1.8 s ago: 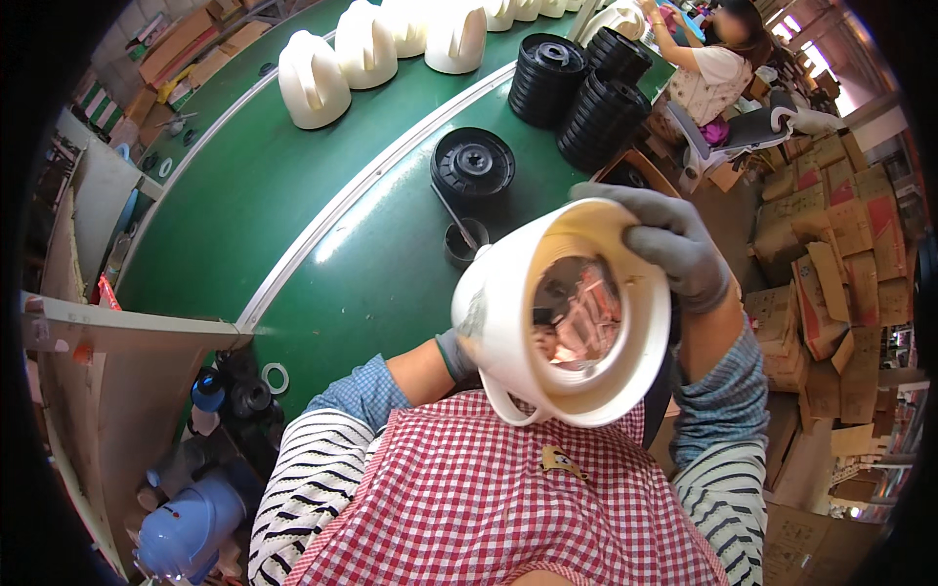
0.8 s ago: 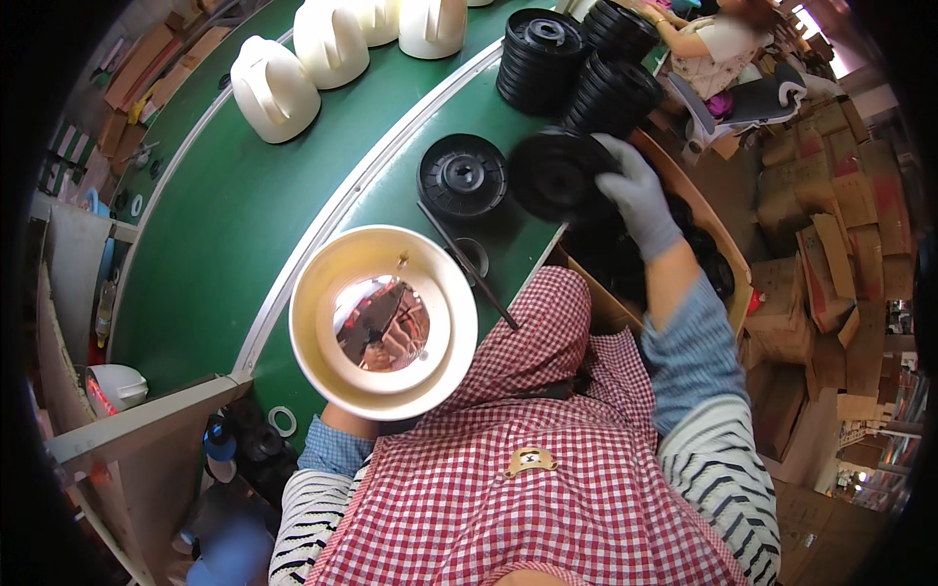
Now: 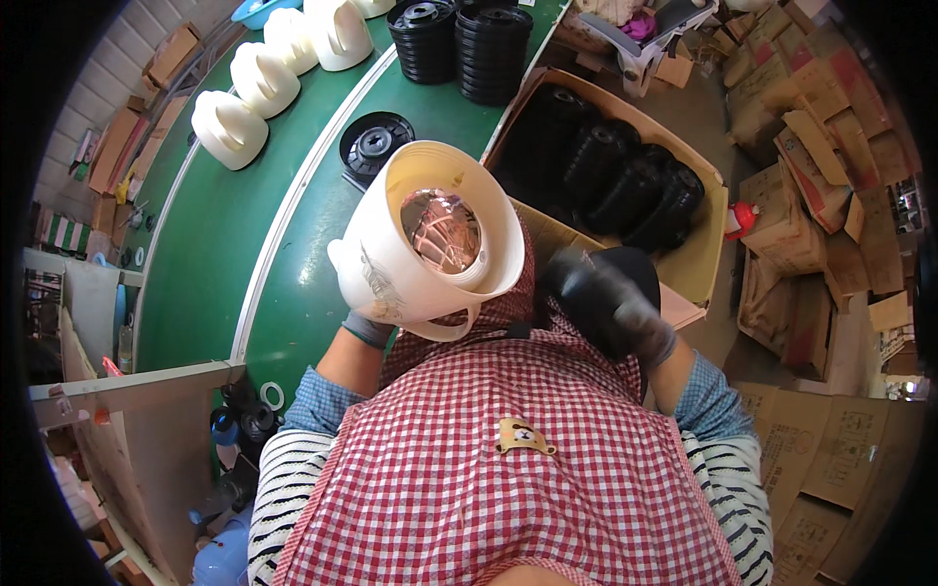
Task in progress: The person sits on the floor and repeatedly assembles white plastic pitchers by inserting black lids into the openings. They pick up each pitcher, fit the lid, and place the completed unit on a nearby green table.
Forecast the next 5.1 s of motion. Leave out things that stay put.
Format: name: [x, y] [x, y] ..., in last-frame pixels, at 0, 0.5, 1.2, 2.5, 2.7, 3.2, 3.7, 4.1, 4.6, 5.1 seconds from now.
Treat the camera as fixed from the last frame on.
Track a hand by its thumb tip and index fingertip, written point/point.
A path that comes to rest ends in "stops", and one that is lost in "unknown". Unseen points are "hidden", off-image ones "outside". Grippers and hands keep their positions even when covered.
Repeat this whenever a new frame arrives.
white plastic pitcher: [425, 242] [474, 261] [485, 253] [500, 267] [502, 281] [509, 250] [521, 224] [518, 275] [518, 242] [505, 238]
round black lid: [589, 300] [575, 246] [609, 238] [622, 271] [618, 290] [650, 252] [662, 219] [647, 313] [646, 248] [621, 245]
left hand: [373, 223]/[427, 208] [426, 235]/[475, 224] [391, 214]/[468, 211] [420, 210]/[518, 224] [460, 213]/[532, 227] [430, 211]/[512, 208] [385, 185]/[484, 175] [451, 182]/[517, 200] [424, 186]/[512, 202] [445, 185]/[505, 201]
right hand: [632, 316]/[565, 247] [583, 331]/[570, 196] [616, 339]/[597, 188] [605, 367]/[607, 215] [614, 389]/[606, 263] [619, 335]/[628, 181] [658, 239]/[622, 145] [614, 399]/[642, 270] [616, 370]/[635, 212] [589, 369]/[624, 222]

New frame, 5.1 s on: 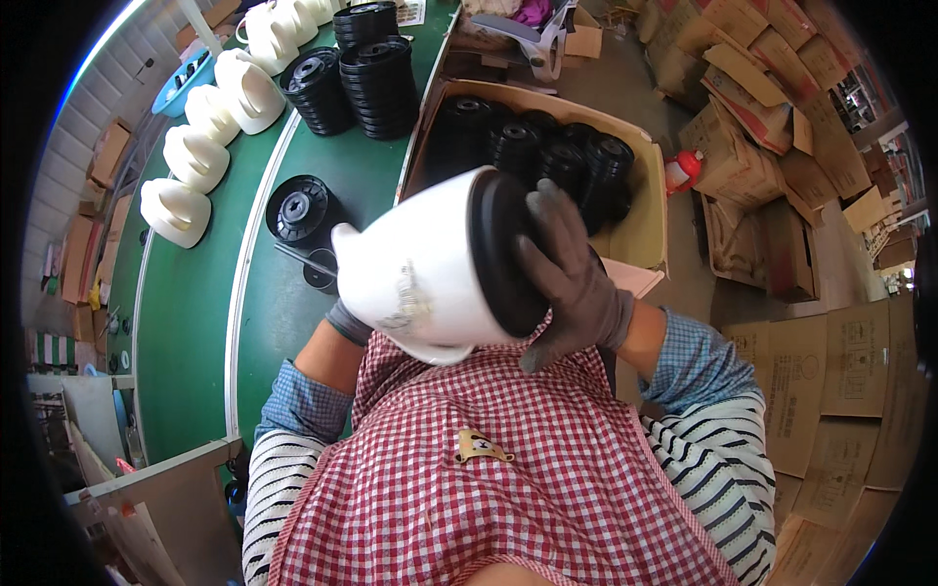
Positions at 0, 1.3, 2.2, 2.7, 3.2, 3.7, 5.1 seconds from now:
white plastic pitcher: [418, 271] [500, 299] [481, 297] [482, 293] [491, 302] [494, 304] [495, 314]
left hand: [361, 233]/[421, 230] [475, 307]/[456, 248] [486, 344]/[479, 305] [461, 331]/[447, 266] [470, 347]/[461, 319] [478, 356]/[462, 334] [468, 231]/[483, 222]
right hand: [524, 375]/[508, 229] [556, 256]/[526, 245] [503, 332]/[503, 305] [512, 337]/[490, 233] [509, 297]/[503, 247] [523, 293]/[501, 252] [538, 295]/[509, 223]

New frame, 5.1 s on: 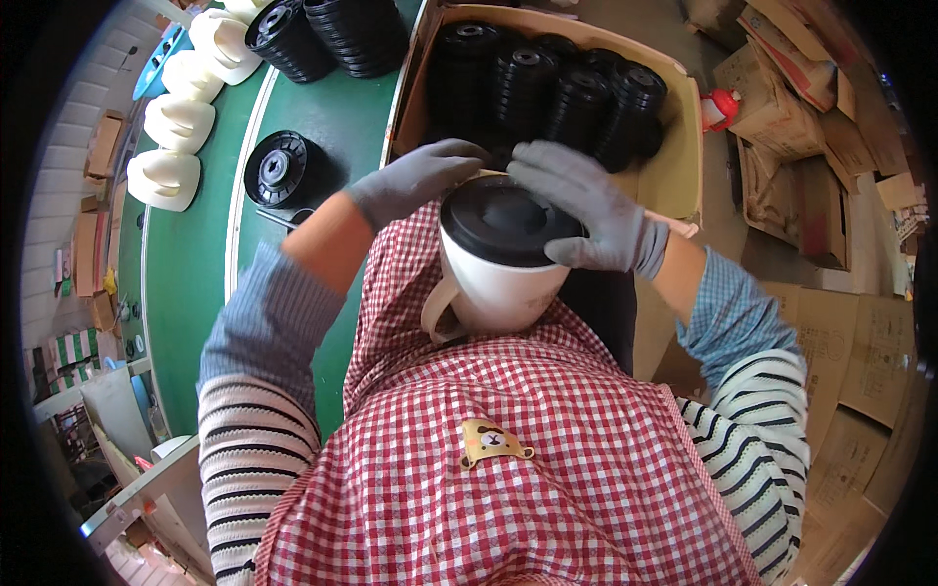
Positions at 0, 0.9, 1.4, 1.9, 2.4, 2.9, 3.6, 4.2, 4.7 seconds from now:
white plastic pitcher: [498, 278] [489, 257] [477, 257] [500, 272] [493, 236] [496, 274] [494, 266] [507, 260] [502, 279]
round black lid: [507, 220] [485, 252] [485, 262] [514, 233] [563, 325] hidden hidden hidden hidden
left hand: [470, 177]/[489, 166] [544, 197]/[540, 197] [546, 196]/[541, 197] [447, 208]/[464, 195] [405, 250]/[448, 242] [452, 325]/[449, 299] [472, 329]/[455, 305] [469, 324]/[458, 282] [505, 238]/[496, 206]
right hand: [548, 262]/[515, 171] [481, 310]/[426, 266] [504, 310]/[436, 264] [516, 195]/[499, 169] [609, 342]/[603, 235] [525, 328]/[563, 194] [543, 254]/[541, 211] [518, 192]/[521, 164] [521, 235]/[524, 188]

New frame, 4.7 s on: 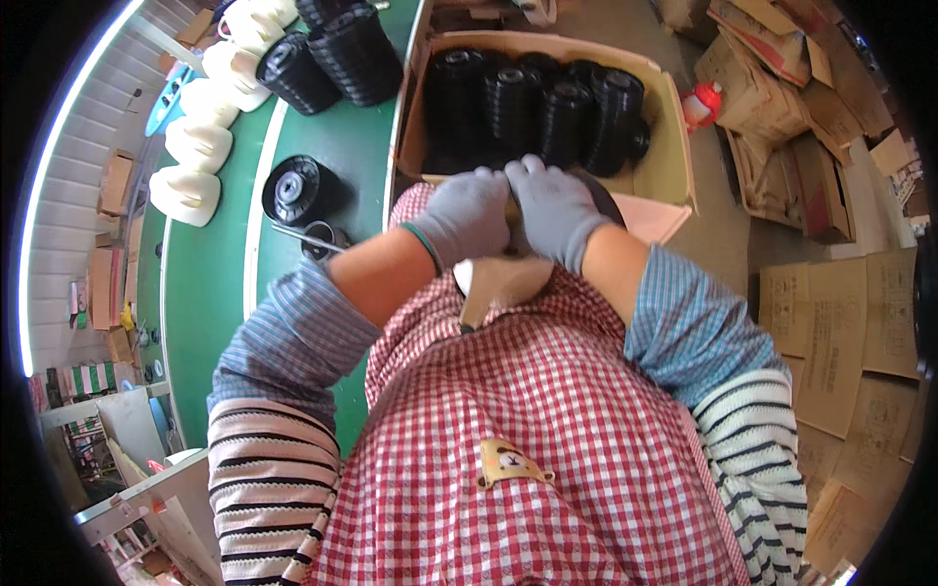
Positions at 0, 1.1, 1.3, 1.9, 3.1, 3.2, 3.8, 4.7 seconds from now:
white plastic pitcher: [501, 264] [505, 286] [506, 279] [503, 230] [176, 239] stops
white plastic pitcher: hidden hidden hidden hidden [176, 456] [176, 456] [188, 484] [356, 176]
left hand: [501, 230]/[490, 203] [507, 238]/[509, 203] [506, 237]/[507, 206] [471, 321]/[478, 277] [169, 275]/[165, 300] [159, 338]/[146, 367] [186, 460]/[194, 472] [370, 255]/[369, 226]
right hand: [516, 225]/[513, 183] [514, 247]/[531, 190] [513, 242]/[524, 191] [536, 160]/[520, 159] [527, 172]/[522, 164] [528, 168]/[522, 164] [565, 191]/[561, 184] [392, 143]/[374, 133]

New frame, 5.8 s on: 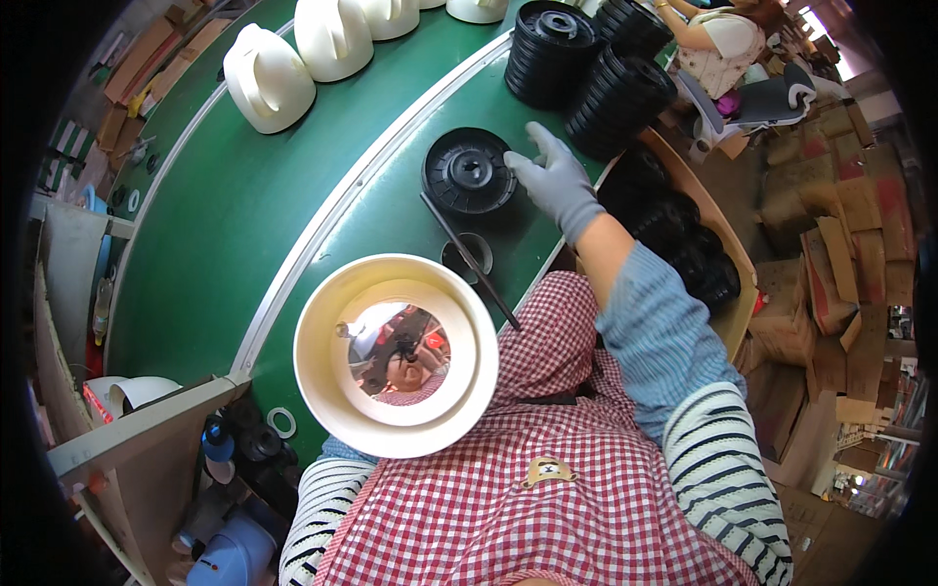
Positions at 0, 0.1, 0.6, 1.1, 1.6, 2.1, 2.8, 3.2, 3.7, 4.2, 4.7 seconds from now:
white plastic pitcher: [396, 355] [381, 349] [423, 305] [513, 336] [539, 349] [570, 372] [593, 379] [598, 402] [611, 396] [604, 415] [625, 382]
round black lid: [471, 168] [470, 171] [596, 332] [589, 447] [682, 411] [677, 401] [697, 414] [695, 452] [703, 443] [675, 471] hidden
left hand: [391, 332]/[431, 314] [377, 333]/[418, 313] [384, 299]/[431, 279] [432, 299]/[499, 281] [481, 281]/[552, 292] [496, 282]/[568, 306] [477, 259]/[565, 294] [485, 262]/[575, 318] [499, 257]/[587, 309] [510, 280]/[585, 328] [633, 353]/[647, 329]
right hand: [507, 156]/[524, 134] [503, 164]/[521, 153] [632, 338]/[616, 305] [610, 482]/[559, 400] [664, 472]/[703, 363] [643, 462]/[685, 363] [672, 461]/[726, 348] [664, 468]/[728, 400] [685, 443]/[726, 369] [651, 505]/[715, 408] [706, 368]/[718, 333]

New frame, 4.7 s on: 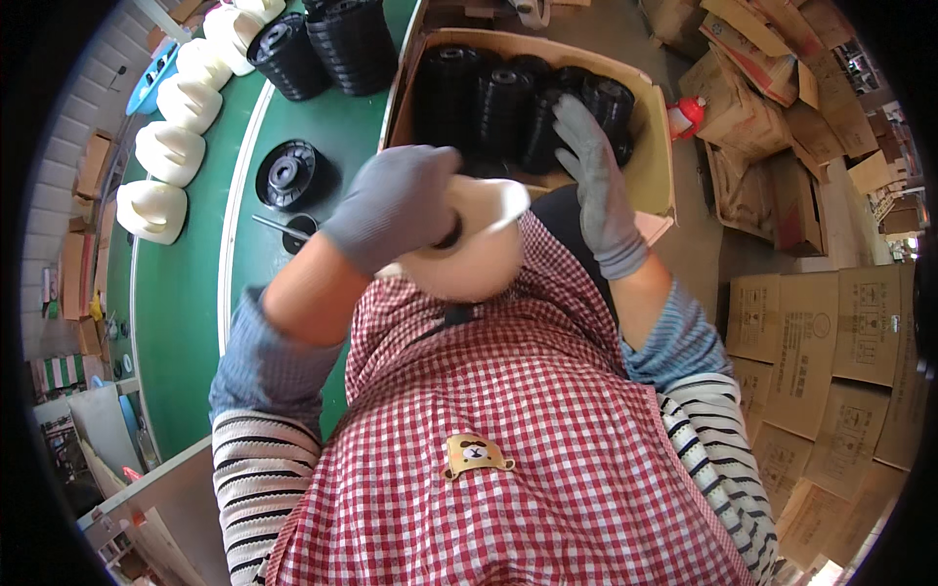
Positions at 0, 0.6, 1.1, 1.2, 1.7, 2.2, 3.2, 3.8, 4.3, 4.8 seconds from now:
white plastic pitcher: [462, 239] [516, 252] [516, 243] [521, 241] [504, 251] [502, 248] [488, 271] [486, 261] [506, 272] [336, 155]
round black lid: hidden hidden hidden hidden hidden hidden [494, 244] [489, 247] [516, 255] hidden
left hand: [443, 207]/[446, 178] [495, 310]/[510, 261] [507, 299]/[514, 253] [510, 290]/[516, 231] [504, 301]/[510, 225] [412, 241]/[456, 275] [534, 205]/[551, 200] [547, 215]/[531, 213] [496, 215]/[497, 199] [265, 231]/[299, 209]
right hand: [552, 169]/[543, 128] [539, 303]/[527, 246] [536, 274]/[526, 223] [529, 244]/[538, 177] [521, 247]/[527, 205] [558, 236]/[546, 216] [513, 279]/[455, 219] [477, 302]/[428, 263] [523, 228]/[496, 194] [477, 149]/[457, 74]

